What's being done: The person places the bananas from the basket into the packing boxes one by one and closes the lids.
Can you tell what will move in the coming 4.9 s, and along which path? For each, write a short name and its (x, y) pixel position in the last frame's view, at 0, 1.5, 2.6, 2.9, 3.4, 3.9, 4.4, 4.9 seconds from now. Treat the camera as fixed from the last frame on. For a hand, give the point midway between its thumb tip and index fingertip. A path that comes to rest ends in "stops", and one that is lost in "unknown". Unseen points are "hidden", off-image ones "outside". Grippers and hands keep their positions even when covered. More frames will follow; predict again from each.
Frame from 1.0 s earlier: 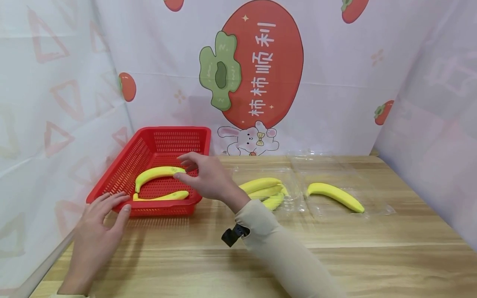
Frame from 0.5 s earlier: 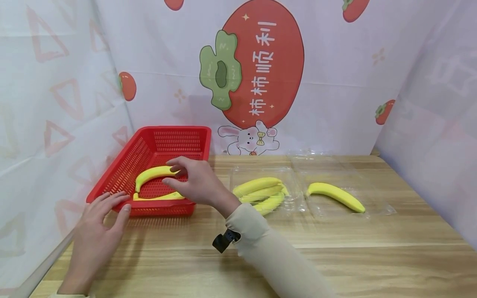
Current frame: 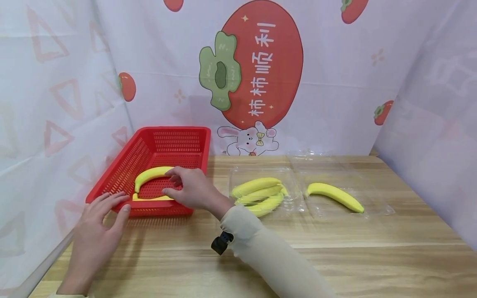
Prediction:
yellow banana: (159, 199) (159, 199) (147, 197) (149, 197) (149, 198) (147, 175) (149, 172) (157, 176)
right hand: (161, 186) (158, 197) (159, 204) (154, 202) (152, 199) (153, 176) (157, 173) (167, 176)

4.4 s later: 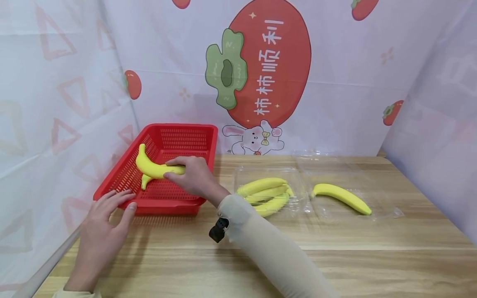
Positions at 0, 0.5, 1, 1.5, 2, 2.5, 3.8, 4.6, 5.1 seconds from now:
yellow banana: (156, 171) (164, 175) (167, 175) (169, 175) (182, 174) (200, 172) (279, 164) (307, 165) (331, 165)
right hand: (163, 171) (172, 174) (176, 176) (180, 176) (191, 176) (209, 174) (285, 165) (315, 167) (339, 167)

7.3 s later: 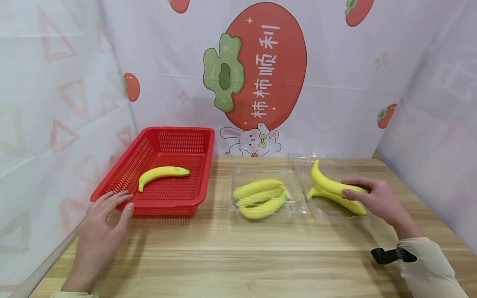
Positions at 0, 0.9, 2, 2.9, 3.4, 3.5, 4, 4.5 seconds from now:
yellow banana: (334, 187) (328, 199) (330, 207) (332, 212) stops
right hand: (344, 188) (340, 200) (339, 206) (346, 179) (345, 180) (345, 180) (343, 181) (340, 179)

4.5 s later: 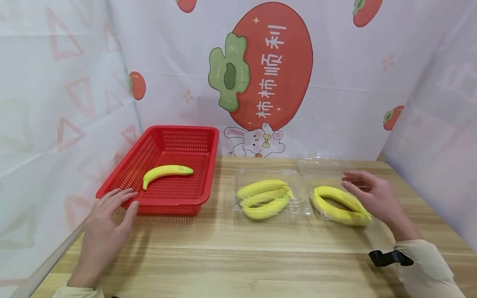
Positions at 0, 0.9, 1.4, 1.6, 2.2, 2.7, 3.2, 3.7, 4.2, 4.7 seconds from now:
right hand: (345, 181) (293, 160) (266, 158) (256, 156) (228, 155) (205, 156) (188, 158) (180, 157) (174, 157) (173, 157)

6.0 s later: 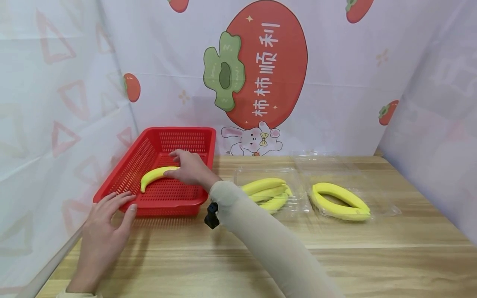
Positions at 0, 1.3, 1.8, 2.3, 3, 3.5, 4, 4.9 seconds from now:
yellow banana: (160, 172) (160, 172) (160, 172) (158, 172) (160, 171) (162, 179) (162, 185) (160, 190)
right hand: (165, 165) (165, 181) (164, 179) (160, 170) (161, 175) (167, 182) (170, 191) (174, 197)

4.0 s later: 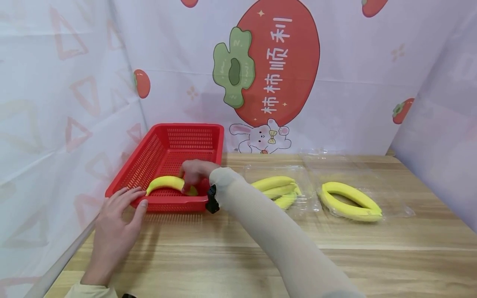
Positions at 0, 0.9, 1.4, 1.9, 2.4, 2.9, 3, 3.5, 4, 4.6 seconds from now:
yellow banana: (171, 182) (170, 187) (164, 183) (158, 173) (165, 158) (174, 150) (174, 150) (183, 149) (191, 148) (205, 147)
right hand: (178, 188) (183, 194) (174, 189) (171, 181) (179, 169) (188, 165) (189, 164) (195, 165) (202, 164) (216, 164)

